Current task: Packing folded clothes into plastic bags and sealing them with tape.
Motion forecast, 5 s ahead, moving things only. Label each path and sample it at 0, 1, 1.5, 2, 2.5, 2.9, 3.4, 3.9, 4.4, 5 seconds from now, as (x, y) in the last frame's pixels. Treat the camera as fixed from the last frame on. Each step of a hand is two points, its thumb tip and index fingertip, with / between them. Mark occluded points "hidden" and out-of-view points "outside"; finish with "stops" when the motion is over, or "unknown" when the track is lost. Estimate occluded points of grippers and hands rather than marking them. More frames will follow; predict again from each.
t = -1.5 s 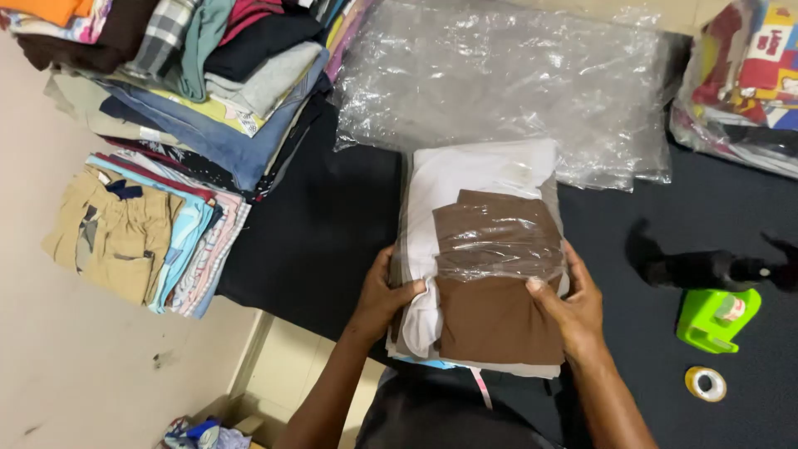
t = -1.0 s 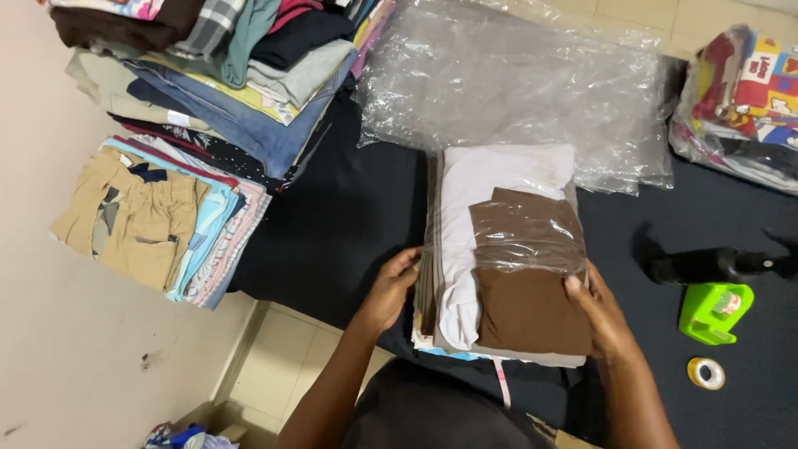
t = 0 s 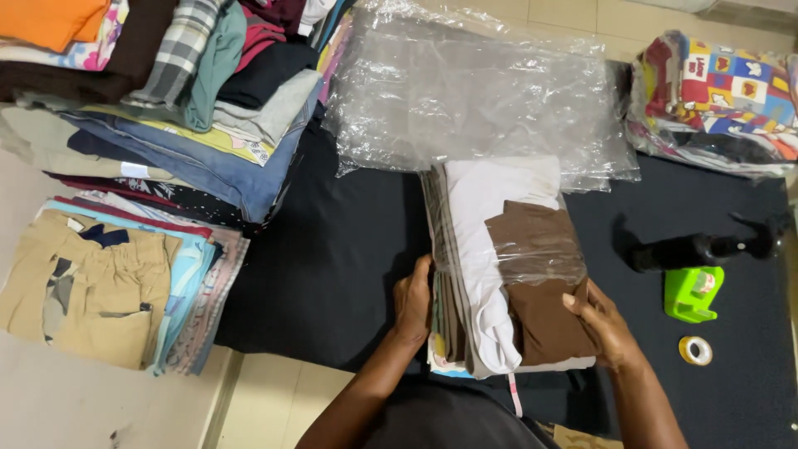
clear plastic bag: (503, 222) (500, 225) (491, 228) (488, 230) (493, 228) (491, 226) (493, 225) (492, 227) (493, 231) (498, 239)
left hand: (445, 275)/(436, 255) (419, 285)/(424, 273) (414, 293)/(413, 290) (414, 298)/(417, 282) (419, 285)/(415, 286) (416, 296)/(410, 275) (417, 306)/(412, 270) (426, 302)/(427, 289) (440, 314)/(435, 305) (440, 329)/(443, 309)
right hand: (568, 295)/(564, 271) (466, 343)/(473, 301) (418, 343)/(435, 283) (423, 360)/(427, 286) (422, 362)/(428, 287) (413, 361)/(430, 292) (504, 326)/(499, 303) (529, 291)/(527, 275) (519, 318)/(513, 309) (589, 301)/(590, 290)

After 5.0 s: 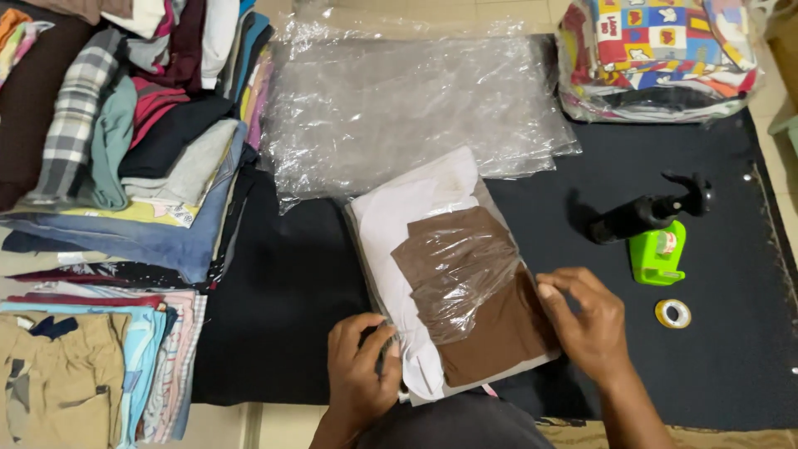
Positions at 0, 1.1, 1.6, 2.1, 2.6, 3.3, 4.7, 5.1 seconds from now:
clear plastic bag: (434, 247) (433, 239) (432, 237) (436, 251) (448, 251) stops
left hand: (392, 350)/(390, 330) (512, 292)/(510, 281) (528, 299)/(529, 286) (529, 298)/(526, 288) (523, 310)/(519, 300) (495, 298)/(486, 294) (381, 296)/(373, 275) (381, 339)/(370, 303)
right hand: (538, 291)/(538, 279) (526, 307)/(525, 286) (525, 307)/(520, 297) (536, 272)/(533, 256) (548, 304)/(536, 286) (547, 267)/(535, 257) (529, 265)/(517, 252) (528, 328)/(528, 274)

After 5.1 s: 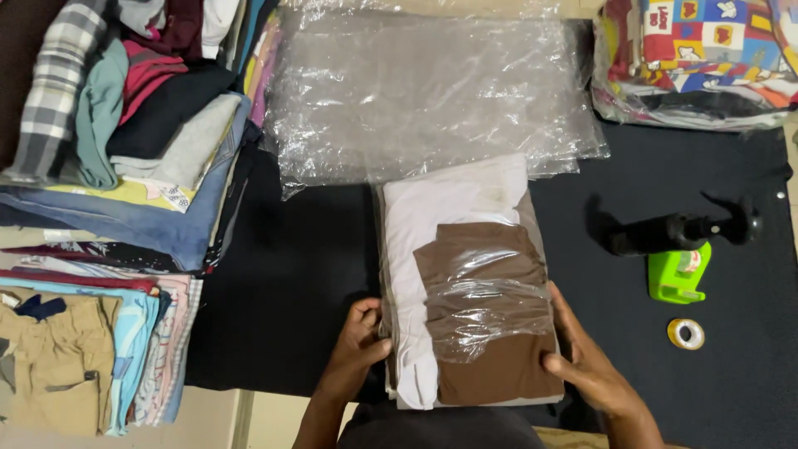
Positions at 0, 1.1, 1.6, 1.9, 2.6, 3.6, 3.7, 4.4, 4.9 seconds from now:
stack of folded clothes: (466, 284) (474, 288) (472, 291) (477, 302) (476, 297) (470, 245) (472, 264) (501, 278) (446, 274)
clear plastic bag: (464, 257) (469, 257) (468, 261) (473, 270) (472, 269) (464, 186) (468, 203) (498, 208) (445, 211)
left hand: (391, 343)/(382, 303) (391, 339)/(389, 336) (360, 320)/(367, 296) (394, 244)/(389, 215) (380, 275)/(406, 265) (417, 287)/(423, 224) (408, 278)/(409, 222) (447, 303)/(408, 233) (404, 297)/(357, 237)
right hand: (550, 352)/(552, 287) (538, 339)/(555, 299) (579, 325)/(573, 286) (541, 230)/(520, 225) (536, 304)/(566, 259) (509, 264)/(506, 241) (508, 269)/(508, 248) (577, 293)/(578, 248) (505, 292)/(510, 240)

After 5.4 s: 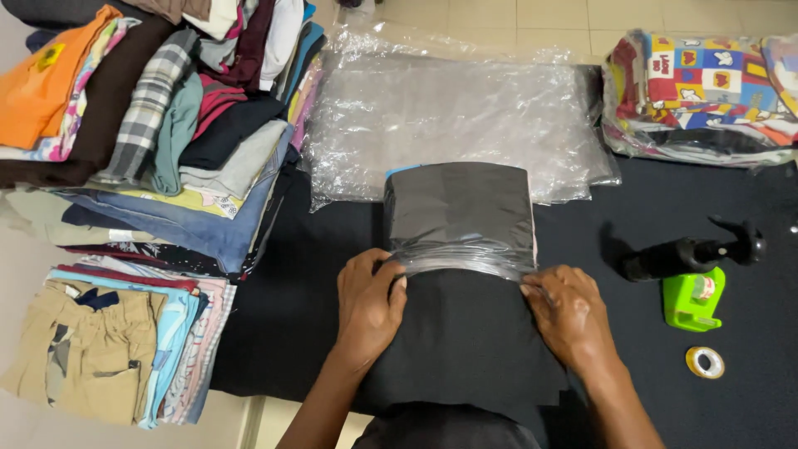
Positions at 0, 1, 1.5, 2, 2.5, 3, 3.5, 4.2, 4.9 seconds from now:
stack of folded clothes: (461, 284) (461, 312) (465, 315) (470, 311) (476, 287) (460, 286) stops
clear plastic bag: (460, 222) (458, 276) (464, 283) (467, 267) (472, 242) (456, 241) (456, 245) (455, 246) (458, 252)
left hand: (401, 283)/(398, 266) (396, 355)/(404, 348) (396, 365)/(394, 347) (400, 355)/(391, 298) (414, 324)/(393, 287) (386, 314)/(375, 298) (378, 335)/(379, 333) (381, 335)/(384, 332) (494, 348)/(488, 297)
right hand: (527, 291)/(528, 282) (547, 356)/(540, 352) (529, 376)/(531, 356) (525, 352)/(550, 304) (525, 325)/(547, 289) (499, 332)/(525, 285) (425, 394)/(416, 338) (457, 388)/(491, 320) (513, 314)/(514, 307)

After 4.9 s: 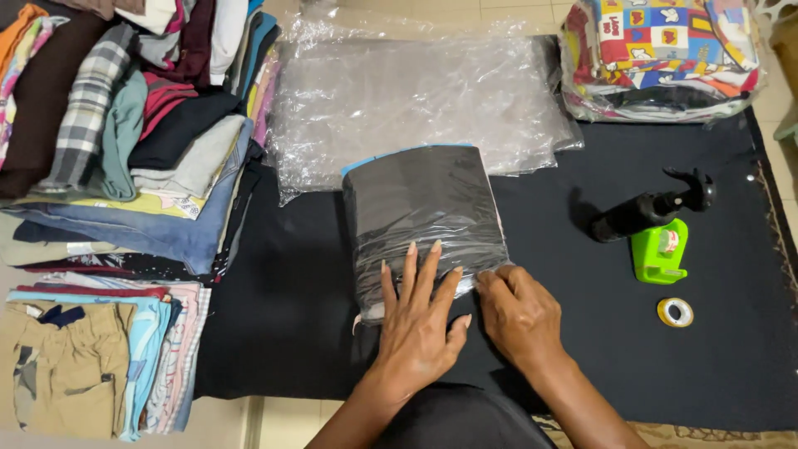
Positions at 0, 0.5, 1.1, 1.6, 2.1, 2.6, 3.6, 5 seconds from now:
clear plastic bag: (426, 231) (431, 231) (426, 234) (432, 233) (435, 232) (443, 226) (435, 226) (429, 234)
left hand: (466, 321)/(457, 272) (469, 314)/(475, 273) (471, 304)/(476, 271) (481, 310)/(486, 274) (485, 307)/(490, 274) (482, 307)/(491, 274) (354, 304)/(343, 278) (375, 335)/(357, 297)
right hand: (484, 286)/(484, 279) (494, 309)/(494, 305) (491, 274)/(503, 260) (521, 267)/(522, 257) (522, 280)/(520, 265) (528, 295)/(529, 284) (522, 313)/(523, 298) (355, 318)/(359, 307)

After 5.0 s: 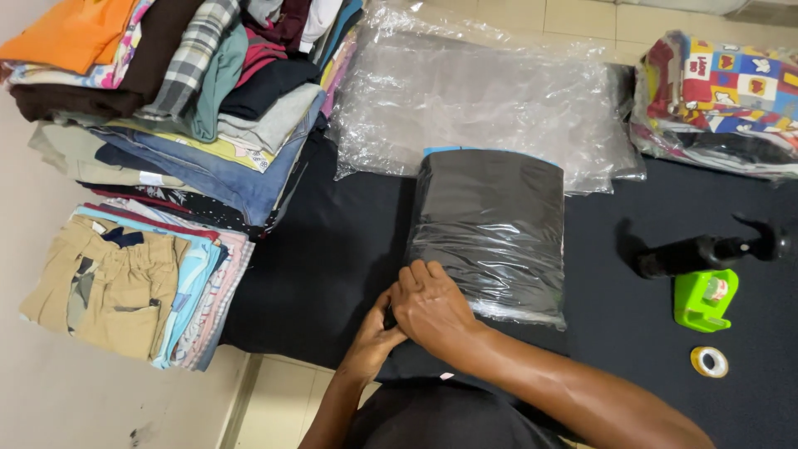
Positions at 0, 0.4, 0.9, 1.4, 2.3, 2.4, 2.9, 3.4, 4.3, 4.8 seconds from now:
stack of folded clothes: (485, 268) (482, 269) (483, 264) (485, 266) (482, 265) (483, 263) (484, 265) (486, 264) (480, 282) (476, 289)
clear plastic bag: (487, 237) (486, 234) (487, 231) (489, 236) (487, 241) (485, 239) (486, 240) (487, 238) (481, 267) (477, 276)
left hand: (416, 325)/(398, 286) (419, 314)/(401, 276) (414, 321)/(403, 280) (427, 322)/(410, 252) (427, 314)/(417, 280) (426, 315)/(412, 286) (421, 316)/(414, 288) (423, 306)/(417, 290) (411, 341)/(414, 336) (407, 360)/(406, 349)
right hand: (405, 303)/(409, 294) (397, 315)/(398, 306) (435, 338)/(429, 327) (550, 319)/(553, 310) (533, 325)/(540, 325) (531, 323)/(541, 322) (511, 336)/(528, 325) (551, 330)/(553, 321) (557, 369)/(552, 368) (544, 394)/(551, 389)

